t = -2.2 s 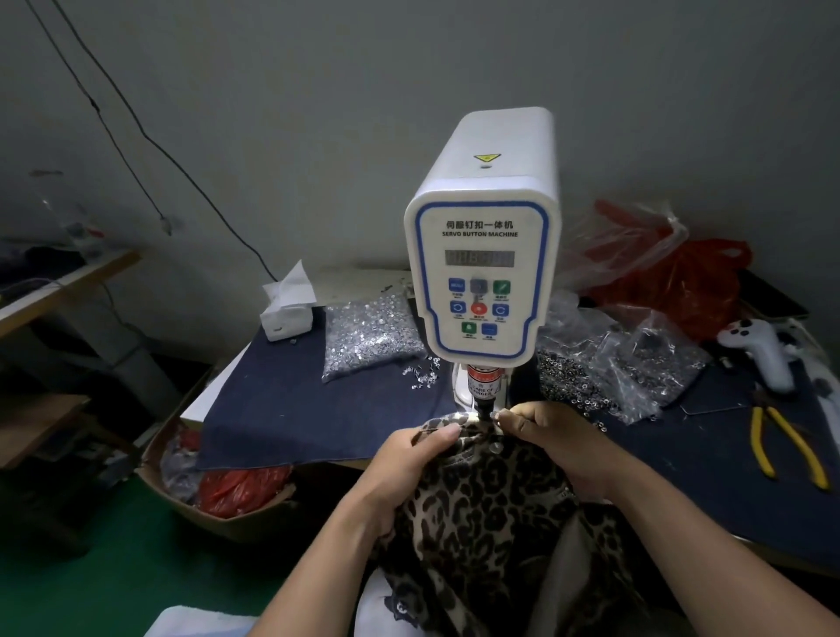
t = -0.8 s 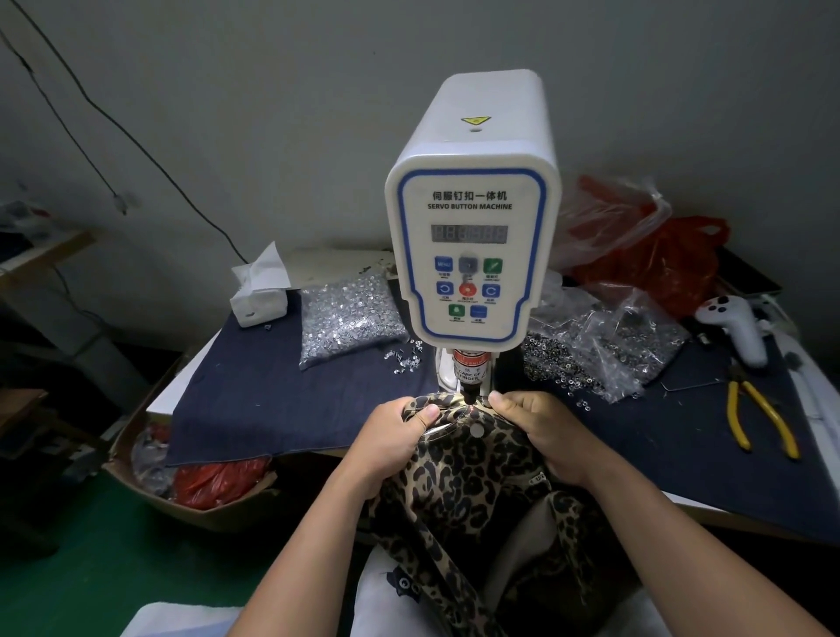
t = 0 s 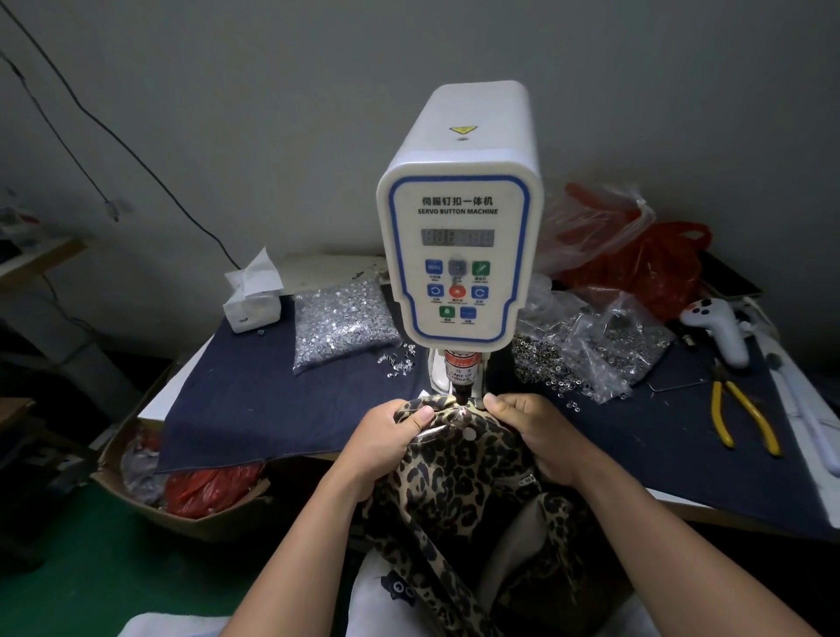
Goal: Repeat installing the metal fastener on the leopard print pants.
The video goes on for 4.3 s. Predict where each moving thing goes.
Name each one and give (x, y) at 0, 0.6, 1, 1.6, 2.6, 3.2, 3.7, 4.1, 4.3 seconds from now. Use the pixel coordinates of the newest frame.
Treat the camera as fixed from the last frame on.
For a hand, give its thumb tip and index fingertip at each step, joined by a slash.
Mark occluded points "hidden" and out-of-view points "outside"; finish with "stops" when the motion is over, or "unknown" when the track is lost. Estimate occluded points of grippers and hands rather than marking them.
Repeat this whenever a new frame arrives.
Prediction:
leopard print pants: (462, 506) (510, 555) (501, 565) (461, 559) (577, 567) (554, 566) (549, 574) (564, 569) (574, 578)
left hand: (428, 404)/(426, 420) (422, 490)/(409, 515) (421, 473)/(437, 488) (425, 421)/(467, 449) (481, 460)/(484, 469) (497, 512)/(490, 506) (474, 500)/(460, 484) (491, 478)/(471, 455) (515, 482)/(539, 498)
right hand: (483, 395)/(471, 421) (523, 434)/(486, 447) (526, 439)/(493, 460) (477, 518)/(490, 504) (594, 442)/(600, 444) (563, 455)/(512, 430) (562, 511)/(545, 501) (583, 527)/(488, 483) (592, 524)/(504, 485)

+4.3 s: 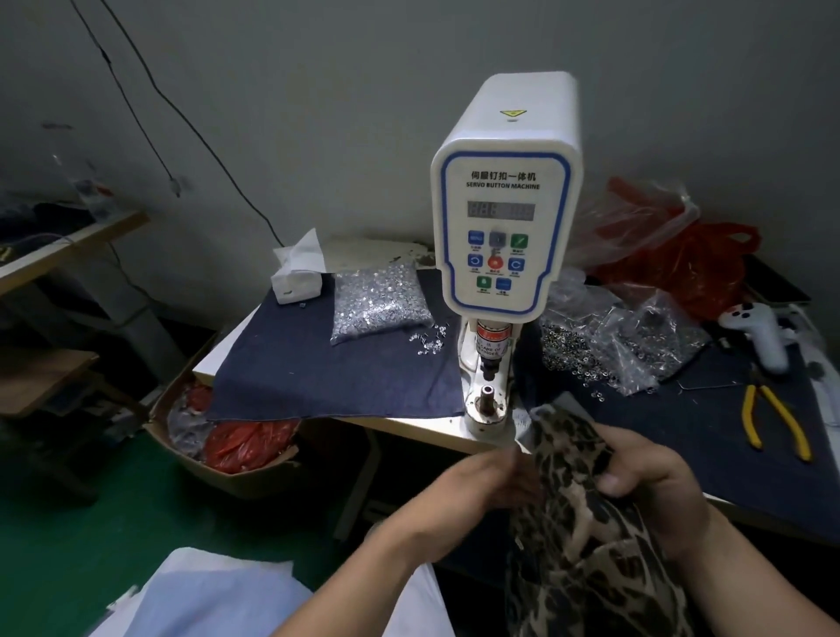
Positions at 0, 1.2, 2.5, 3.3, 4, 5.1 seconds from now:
leopard print pants: (584, 539) (500, 529) (430, 446) stops
small metal fastener: hidden hidden hidden hidden (432, 371) (486, 387)
left hand: (534, 448)/(556, 467) (491, 477)/(477, 466) (417, 345)/(417, 347) (410, 350)/(411, 345) (428, 373)/(434, 364) (484, 385)/(488, 386)
right hand: (605, 483)/(525, 447) (535, 456)/(516, 449) (587, 366)/(592, 372) (593, 369)/(590, 359) (500, 382)/(499, 394) (567, 381)/(549, 383)

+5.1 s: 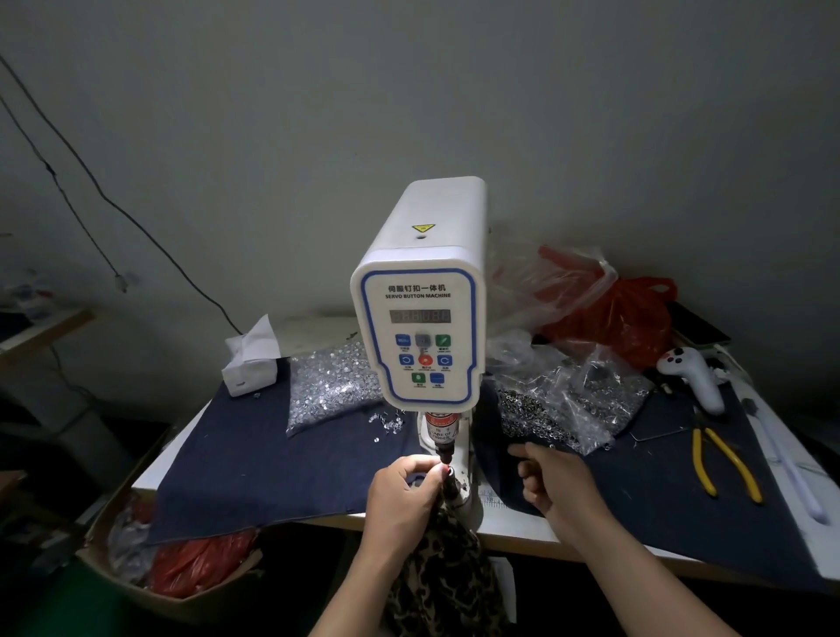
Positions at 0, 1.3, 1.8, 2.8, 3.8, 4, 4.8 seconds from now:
leopard print pants: (444, 578) (482, 611) (473, 620) (481, 569) stops
left hand: (443, 466)/(447, 468) (430, 583)/(426, 573) (420, 527)/(431, 534) (426, 458)/(432, 473) (419, 456)/(420, 474) stops
right hand: (526, 449)/(509, 453) (473, 516)/(462, 523) (492, 519)/(493, 532) (468, 457)/(470, 478) (465, 464)/(475, 478) stops

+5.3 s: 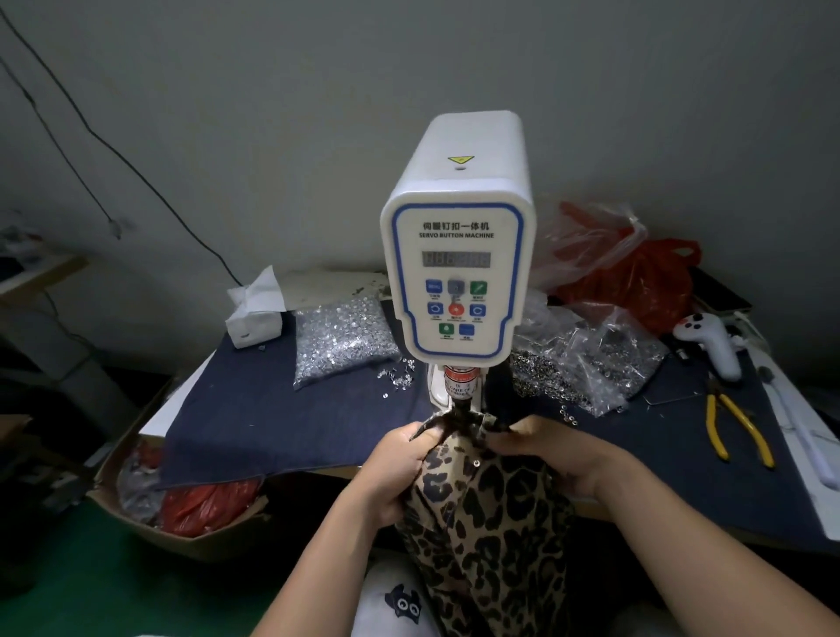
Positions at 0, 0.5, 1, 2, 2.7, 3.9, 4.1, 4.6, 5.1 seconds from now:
leopard print pants: (486, 532) (496, 542) (556, 570) (469, 539) stops
small metal fastener: hidden hidden hidden hidden hidden (425, 427) (429, 427) (457, 424) (461, 426)
left hand: (442, 427)/(456, 440) (441, 447)/(426, 467) (469, 531)/(449, 549) (380, 385)/(380, 385) (373, 387)/(375, 381) (416, 430)/(418, 427) (423, 426)/(427, 427) (453, 422)/(459, 422) (457, 421)/(458, 423)
right hand: (480, 448)/(481, 466) (521, 508)/(505, 514) (551, 462)/(526, 470) (563, 383)/(564, 390) (570, 387)/(565, 385) (462, 425)/(469, 429) (464, 422)/(470, 428) (539, 415)/(520, 417) (534, 406)/(514, 419)

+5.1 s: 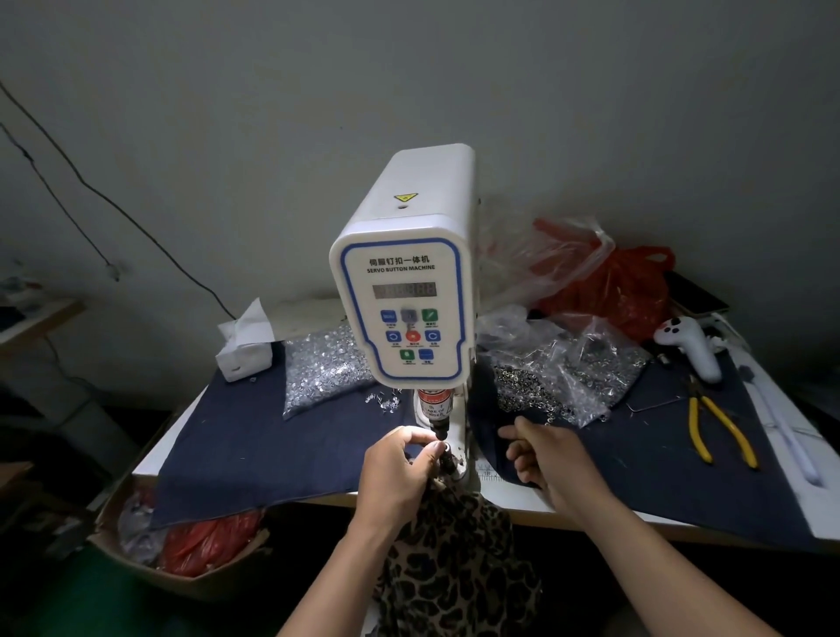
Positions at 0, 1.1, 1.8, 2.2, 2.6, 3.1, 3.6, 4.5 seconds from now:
leopard print pants: (457, 558) (457, 558) (468, 589) (482, 589) (473, 552) (476, 529) (476, 536) (483, 541)
left hand: (439, 441)/(439, 443) (439, 442)/(440, 441) (443, 505)/(431, 523) (419, 462)/(442, 481) (417, 422)/(406, 460) (427, 413)/(409, 450) (427, 421)/(404, 459) (427, 425)/(410, 465)
right hand: (517, 420)/(498, 435) (518, 419)/(498, 435) (487, 475)/(484, 484) (490, 529)/(501, 532) (482, 447)/(495, 468) (478, 435)/(506, 456) (487, 438)/(510, 455) (486, 443)/(504, 462)

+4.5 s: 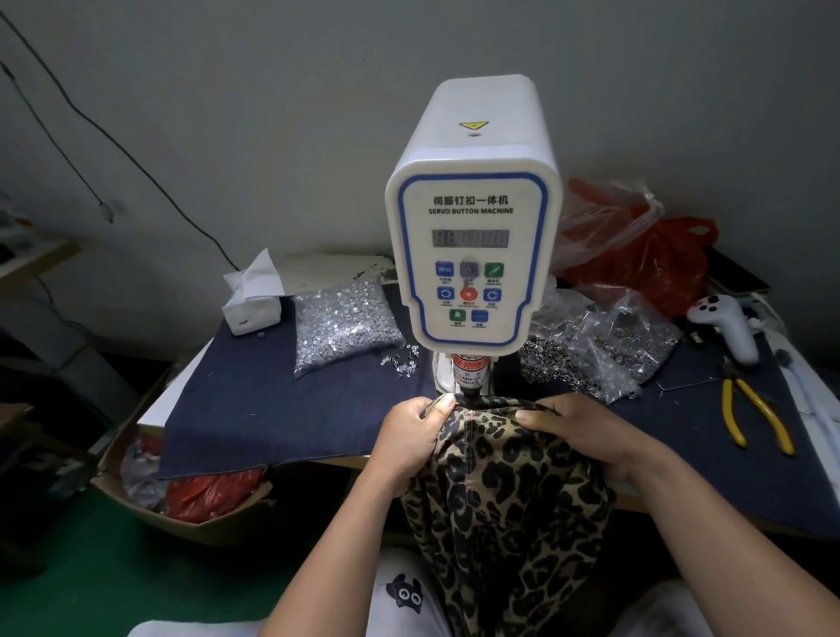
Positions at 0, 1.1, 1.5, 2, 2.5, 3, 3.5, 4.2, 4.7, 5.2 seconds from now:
leopard print pants: (505, 512) (531, 541) (510, 540) (513, 534) (471, 516) (425, 495) stops
left hand: (451, 393)/(430, 432) (475, 527)/(475, 523) (435, 429)/(444, 447) (462, 452)/(468, 474) (388, 369)/(365, 407) (386, 358)/(377, 366) (386, 354)/(381, 363) (375, 360)/(374, 360) (374, 369)/(378, 357) (388, 386)/(387, 384)
right hand: (516, 415)/(531, 435) (529, 478)/(511, 478) (564, 476)/(541, 473) (551, 457)/(525, 449) (576, 372)/(578, 395) (576, 372)/(575, 377) (579, 377)/(577, 374) (569, 369)/(570, 373) (469, 404)/(484, 416) (466, 406)/(475, 410)

